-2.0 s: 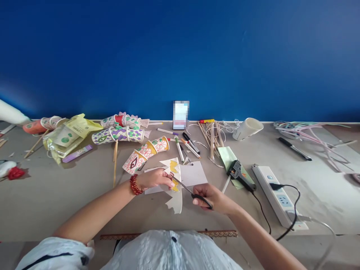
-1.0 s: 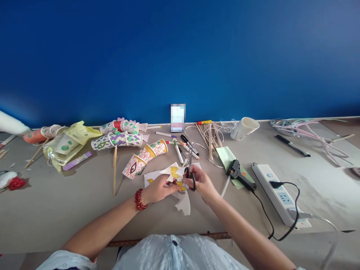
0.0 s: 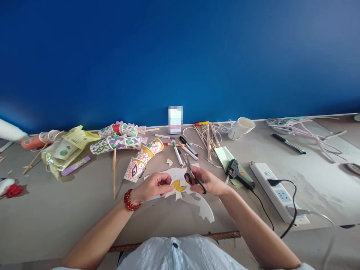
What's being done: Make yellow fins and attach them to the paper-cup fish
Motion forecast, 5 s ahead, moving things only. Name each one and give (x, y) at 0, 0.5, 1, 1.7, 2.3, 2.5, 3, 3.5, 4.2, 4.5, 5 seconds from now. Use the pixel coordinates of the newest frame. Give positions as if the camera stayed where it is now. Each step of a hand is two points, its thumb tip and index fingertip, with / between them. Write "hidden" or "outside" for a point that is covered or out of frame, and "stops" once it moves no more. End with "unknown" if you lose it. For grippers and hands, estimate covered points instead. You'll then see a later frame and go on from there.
black-handled scissors: (191, 173) (196, 192) (178, 193) (177, 193) (177, 193) (177, 192) (178, 192) (181, 190) (183, 190) (185, 191) (188, 199)
curved white paper-cup cutting sheet: (198, 200) (181, 153) (181, 157) (181, 157) (180, 157) (180, 156) (180, 157) (185, 162) (183, 162) (187, 164) (191, 179)
yellow paper fin: (178, 186) (166, 167) (167, 173) stops
left hand: (177, 187)/(168, 190) (165, 174)/(164, 178) (169, 178)/(171, 173) (170, 179)/(172, 173) (169, 179)/(171, 171) (169, 179)/(171, 172) (169, 178)/(171, 171) (171, 180)/(176, 175) (172, 181)/(176, 180) (168, 176)/(169, 179) (165, 172)/(164, 178)
right hand: (190, 191)/(192, 180) (194, 204)/(199, 205) (176, 198)/(179, 202) (177, 196)/(177, 202) (175, 196)/(177, 202) (175, 195)/(177, 202) (175, 195)/(180, 203) (178, 194)/(184, 199) (179, 194)/(187, 201) (181, 194)/(189, 201) (187, 205)/(191, 210)

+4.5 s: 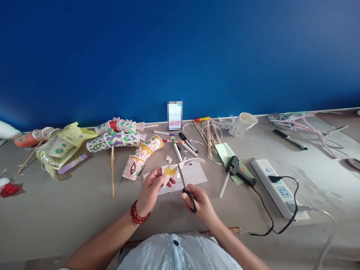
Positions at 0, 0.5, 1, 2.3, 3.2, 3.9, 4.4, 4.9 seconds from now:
black-handled scissors: (185, 189) (188, 198) (191, 197) (192, 205) (191, 194) (189, 190) (191, 193) (193, 196)
curved white paper-cup cutting sheet: (187, 161) (191, 177) (193, 181) (184, 177) (181, 187) (182, 182) (183, 183) (182, 196)
left hand: (167, 174)/(169, 177) (164, 170)/(163, 177) (167, 170)/(162, 177) (164, 165)/(162, 169) (167, 171)/(163, 175) (171, 176)/(166, 180) (169, 175)/(165, 178) (167, 172)/(164, 174)
right hand: (180, 193)/(189, 199) (187, 204)/(191, 208) (191, 202)/(193, 209) (193, 211)/(195, 218) (192, 199)/(194, 203) (189, 194)/(188, 199) (190, 198)/(194, 202) (194, 207)/(199, 207)

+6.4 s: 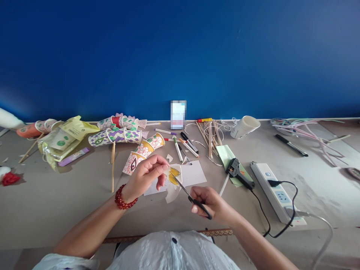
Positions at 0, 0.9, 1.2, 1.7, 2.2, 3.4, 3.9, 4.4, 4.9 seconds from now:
curved white paper-cup cutting sheet: (174, 191) (189, 178) (194, 178) (192, 176) (192, 176) (193, 179) (188, 177) (170, 161) (170, 162)
left hand: (168, 164)/(168, 168) (170, 172)/(167, 175) (173, 178)/(169, 180) (174, 179)/(169, 182) (174, 178)/(168, 182) (173, 180)/(169, 183) (171, 175)/(168, 179) (169, 169)/(165, 173) (171, 170)/(168, 174)
right hand: (189, 210)/(201, 204) (194, 206)/(191, 206) (195, 205)/(187, 206) (190, 205)/(186, 205) (188, 202)/(187, 204) (186, 202)/(193, 202) (185, 201)/(193, 203) (188, 210)/(194, 205) (185, 207)/(192, 205)

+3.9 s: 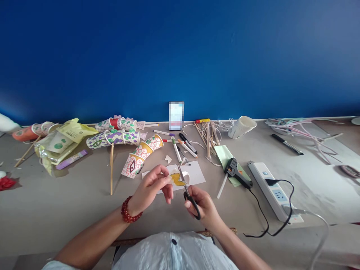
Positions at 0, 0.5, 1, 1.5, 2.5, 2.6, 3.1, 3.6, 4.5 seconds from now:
curved white paper-cup cutting sheet: (186, 178) (168, 162) (168, 163) (168, 161) (170, 164) (170, 164) (169, 165) (169, 168) (165, 163)
yellow paper fin: (177, 179) (170, 179) (170, 181) (170, 180) (170, 182) (170, 182) (168, 183) (168, 178) (176, 172)
left hand: (170, 176)/(167, 180) (167, 170)/(164, 174) (169, 171)/(167, 174) (169, 170)/(167, 174) (171, 171)/(168, 175) (171, 171)/(168, 175) (169, 171)/(169, 175) (166, 166)/(165, 172) (169, 171)/(166, 169)
right hand: (184, 201)/(192, 203) (187, 210)/(193, 206) (184, 207)/(191, 205) (184, 207)/(191, 204) (186, 209)/(197, 205) (186, 209)/(198, 205) (183, 207)/(200, 203) (187, 203)/(197, 202) (179, 205)/(188, 205)

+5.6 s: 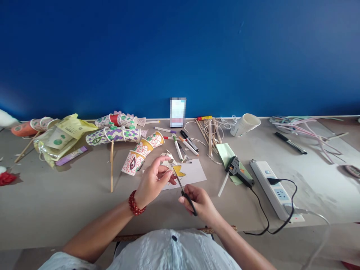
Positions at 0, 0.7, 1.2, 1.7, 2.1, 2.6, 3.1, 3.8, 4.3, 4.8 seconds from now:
black-handled scissors: (183, 192) (184, 193) (187, 193) (191, 188) (190, 187) (193, 188) (195, 186) (184, 175) (181, 167) (179, 169)
curved white paper-cup cutting sheet: (166, 164) (167, 165) (167, 161) (165, 162) (168, 167) (168, 167) (168, 167) (178, 172) (169, 168) (165, 169)
yellow paper fin: (179, 172) (180, 173) (176, 167) (176, 167) (176, 167) (176, 167) (176, 167) (167, 172) (159, 176) (163, 186)
left hand: (173, 170)/(171, 160) (174, 172)/(172, 162) (169, 168)/(167, 165) (164, 157)/(168, 149) (151, 179)/(153, 176) (168, 171)/(170, 164) (176, 169)/(177, 167) (174, 169)/(177, 170) (157, 176)/(163, 174) (161, 182)/(165, 182)
right hand: (177, 198)/(190, 200) (178, 198)/(192, 203) (181, 195)/(193, 203) (186, 191)/(195, 197) (185, 191)/(193, 196) (188, 191)/(197, 197) (189, 189)/(197, 195) (182, 180)/(186, 177) (182, 173)/(183, 170) (179, 175)/(182, 171)

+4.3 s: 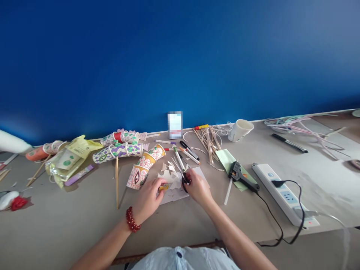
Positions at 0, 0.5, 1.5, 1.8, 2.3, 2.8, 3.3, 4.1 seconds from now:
black-handled scissors: (183, 177) (182, 179) (207, 145) (203, 158) (196, 181) (194, 184) (197, 183) (197, 183)
curved white paper-cup cutting sheet: (172, 178) (168, 180) (194, 137) (186, 142) stops
yellow paper fin: (163, 187) (168, 198) stops
left hand: (161, 189)/(167, 185) (166, 194)/(170, 194) (170, 168)/(173, 169) (169, 176)/(170, 179) (161, 188)/(161, 190) (144, 179)/(131, 163) (143, 172)/(138, 154) (139, 176)/(138, 165)
right hand: (186, 184)/(186, 180) (183, 186)/(185, 182) (209, 150)/(211, 146) unknown

